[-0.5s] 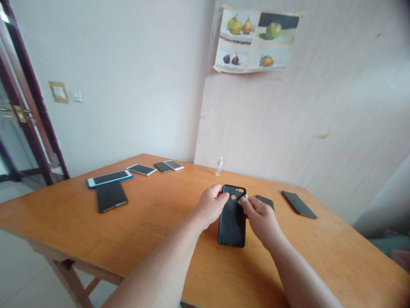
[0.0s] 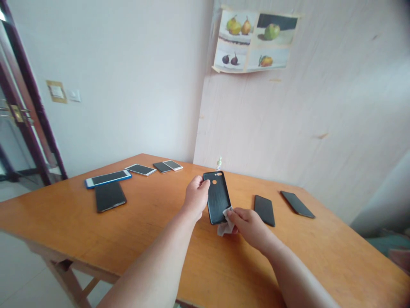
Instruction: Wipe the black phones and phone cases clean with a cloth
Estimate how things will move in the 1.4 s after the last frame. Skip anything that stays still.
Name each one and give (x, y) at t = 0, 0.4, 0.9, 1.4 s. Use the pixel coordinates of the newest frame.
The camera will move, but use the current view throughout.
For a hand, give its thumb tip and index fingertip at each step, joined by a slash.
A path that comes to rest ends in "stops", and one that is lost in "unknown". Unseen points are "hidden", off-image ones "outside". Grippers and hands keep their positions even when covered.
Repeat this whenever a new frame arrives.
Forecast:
black phone case: (217, 198) (229, 210) (237, 223) (218, 200)
small white cleaning cloth: (226, 222) (238, 205) (245, 203) (239, 207)
left hand: (211, 182)/(210, 186) (225, 190)/(222, 193) (233, 201)/(233, 202) (210, 184)/(209, 188)
right hand: (226, 211)/(230, 227) (240, 199)/(244, 217) (246, 196)/(250, 213) (243, 198)/(243, 213)

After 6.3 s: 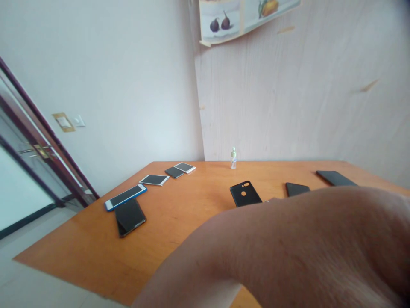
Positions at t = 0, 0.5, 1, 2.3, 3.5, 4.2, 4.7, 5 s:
black phone case: hidden hidden (261, 218) (249, 219) (255, 221) (258, 221) (257, 223) (256, 226)
small white cleaning cloth: hidden hidden hidden (268, 207) (254, 212) (262, 205) (256, 209) (254, 216)

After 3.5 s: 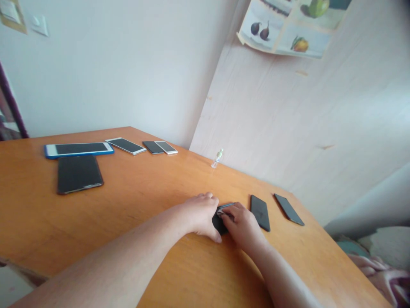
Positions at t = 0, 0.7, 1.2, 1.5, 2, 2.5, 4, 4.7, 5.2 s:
small white cleaning cloth: (222, 211) (230, 208) (224, 209) (221, 214) (218, 222) (223, 219) (222, 219) (230, 211) (235, 206)
left hand: (223, 244)/(217, 213) (224, 244)/(216, 212) (224, 246)/(216, 212) (224, 245)/(217, 212) (224, 245)/(217, 212) (224, 245)/(217, 211) (213, 238)/(216, 210) (219, 243)/(218, 209) (219, 240)/(216, 213)
right hand: (224, 215)/(220, 216) (234, 210)/(230, 210) (229, 210)/(224, 212) (227, 216)/(220, 214) (225, 222)/(220, 223) (230, 222)/(227, 223) (230, 222)/(221, 221) (220, 216)/(212, 216) (238, 206)/(235, 209)

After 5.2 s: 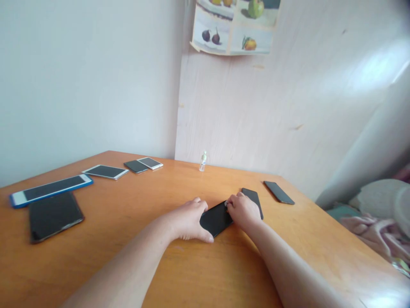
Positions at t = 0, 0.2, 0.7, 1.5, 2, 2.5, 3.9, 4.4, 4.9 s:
black phone case: (217, 219) (213, 222) (213, 221) (213, 218) (218, 216) (210, 205) (203, 197) stops
small white cleaning cloth: (227, 204) (217, 212) (217, 208) (212, 218) (230, 206) (232, 202) (221, 212) (221, 216) (223, 217)
left hand: (213, 243)/(208, 217) (214, 244)/(208, 218) (213, 243)/(207, 219) (214, 246)/(207, 219) (211, 239)/(209, 214) (205, 222)/(199, 207) (185, 194)/(186, 192) (183, 197)/(184, 195) (183, 202)/(185, 199)
right hand: (230, 204)/(228, 207) (220, 210)/(219, 212) (221, 209)/(219, 210) (219, 219)/(216, 220) (232, 205)/(231, 207) (235, 198)/(234, 202) (225, 211)/(223, 215) (224, 215)/(223, 220) (225, 215)/(224, 220)

